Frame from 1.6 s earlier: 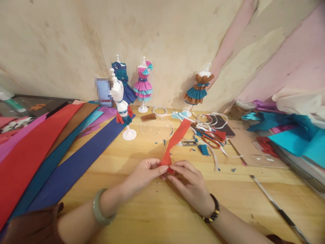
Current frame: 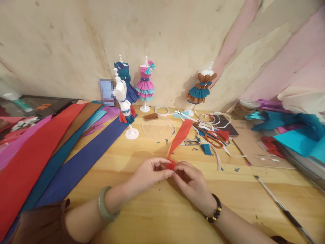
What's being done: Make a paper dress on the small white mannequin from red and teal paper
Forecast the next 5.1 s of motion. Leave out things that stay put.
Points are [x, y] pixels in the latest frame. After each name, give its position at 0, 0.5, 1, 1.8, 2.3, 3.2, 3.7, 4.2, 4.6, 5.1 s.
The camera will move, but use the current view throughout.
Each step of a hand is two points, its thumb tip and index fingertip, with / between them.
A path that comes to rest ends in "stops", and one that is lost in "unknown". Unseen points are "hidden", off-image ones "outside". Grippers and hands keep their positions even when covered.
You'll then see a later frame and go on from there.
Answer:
left hand: [176, 174]/[175, 167] [176, 172]/[167, 169] [174, 172]/[167, 165] [169, 167]/[171, 169] [170, 170]/[173, 168] [170, 169]/[170, 170] [171, 169]/[169, 171] [172, 168]/[169, 170] [171, 168]/[169, 164] [173, 170]/[170, 154]
right hand: [173, 172]/[173, 175] [172, 172]/[170, 174] [174, 170]/[172, 173] [174, 172]/[172, 161] [178, 171]/[176, 170] [177, 170]/[176, 170] [177, 169]/[176, 169] [177, 168]/[176, 169] [176, 167]/[176, 167] [176, 169]/[176, 165]

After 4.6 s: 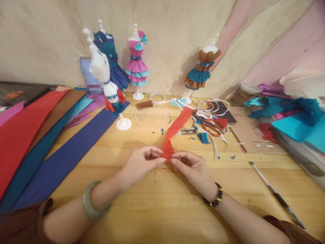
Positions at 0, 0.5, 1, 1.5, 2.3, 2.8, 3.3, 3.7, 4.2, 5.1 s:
left hand: [166, 160]/[163, 156] [168, 162]/[164, 145] [165, 160]/[165, 145] [165, 162]/[167, 153] [163, 161]/[166, 159] [162, 160]/[165, 159] [164, 161]/[167, 162] [162, 160]/[164, 162] [162, 162]/[167, 161] [164, 161]/[163, 160]

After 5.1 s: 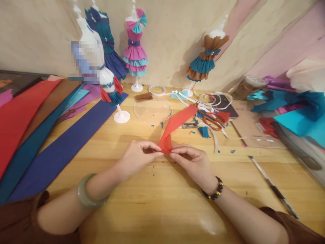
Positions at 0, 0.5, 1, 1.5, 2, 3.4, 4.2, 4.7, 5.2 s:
red paper strip: [175, 124] [175, 125] [175, 126] [177, 125] [174, 122] [173, 131] [177, 135] stops
small black thread snips: [190, 125] [190, 125] [190, 125] [190, 125] [190, 123] [180, 161] [170, 162] stops
left hand: [163, 154]/[162, 154] [164, 154]/[160, 154] [165, 154]/[156, 146] [170, 158]/[168, 151] [159, 143]/[154, 140] [153, 145]/[151, 143] [158, 154]/[153, 153] stops
right hand: [171, 154]/[171, 154] [170, 154]/[173, 154] [171, 155]/[172, 147] [172, 151]/[175, 139] [199, 128]/[196, 121] [185, 163]/[179, 170] [171, 160]/[167, 173] stops

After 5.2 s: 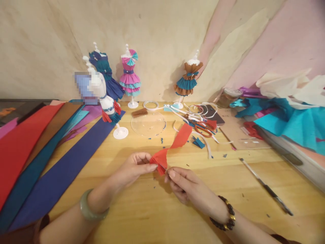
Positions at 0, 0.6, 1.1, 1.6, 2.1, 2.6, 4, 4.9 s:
red paper strip: [172, 147] [172, 149] [171, 149] [170, 149] [169, 150] [169, 150] [166, 149] [158, 165]
small pleated red paper piece: hidden hidden hidden hidden hidden hidden [159, 173] [147, 153]
small black thread snips: [168, 171] [167, 172] [167, 171] [166, 173] [171, 178] [166, 173] [165, 171] [172, 174]
left hand: [158, 167]/[153, 166] [159, 168]/[154, 167] [160, 169]/[156, 169] [159, 169]/[154, 168] [160, 171]/[156, 171] [161, 172]/[156, 172] [162, 177]/[157, 176] [150, 156]/[150, 154]
right hand: [168, 169]/[167, 183] [168, 170]/[166, 184] [167, 170]/[167, 185] [167, 170]/[166, 184] [166, 170]/[167, 185] [166, 170]/[166, 184] [166, 170]/[171, 185] [154, 157]/[153, 152]

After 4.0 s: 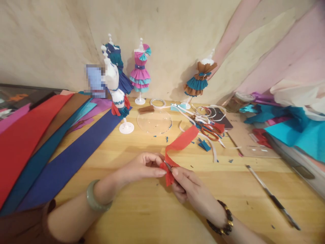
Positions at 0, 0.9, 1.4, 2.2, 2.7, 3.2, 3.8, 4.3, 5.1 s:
red paper strip: [174, 147] [165, 162] stops
small pleated red paper piece: [165, 170] [154, 149] [144, 143] [122, 124] [119, 126] [121, 132] [121, 132] [119, 129] [117, 123]
small black thread snips: [171, 169] [179, 176] stops
left hand: [168, 174]/[162, 173] [157, 153]/[156, 151] unknown
right hand: [172, 168]/[175, 184] [162, 153]/[159, 149] [144, 148]/[148, 149] [120, 127]/[130, 115] [131, 118]/[130, 114] [119, 123]/[119, 119] [118, 125]/[123, 118] [113, 129]/[124, 116] [174, 139]/[174, 125]

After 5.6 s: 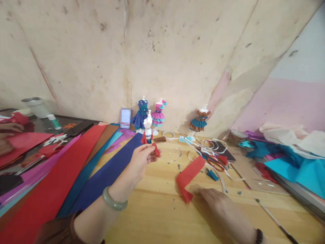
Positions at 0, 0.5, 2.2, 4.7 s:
small pleated red paper piece: [156, 150] [164, 161] [168, 165] [177, 160]
small black thread snips: [191, 183] [184, 177] hidden [177, 215]
small white mannequin with red and teal skirt: [148, 131] [148, 131] [148, 131] [162, 146]
left hand: [158, 146]/[157, 149] [168, 157]/[166, 161] [171, 160]/[169, 152] [162, 165]/[160, 165]
right hand: [208, 202]/[195, 194] [188, 179]/[181, 173] unknown

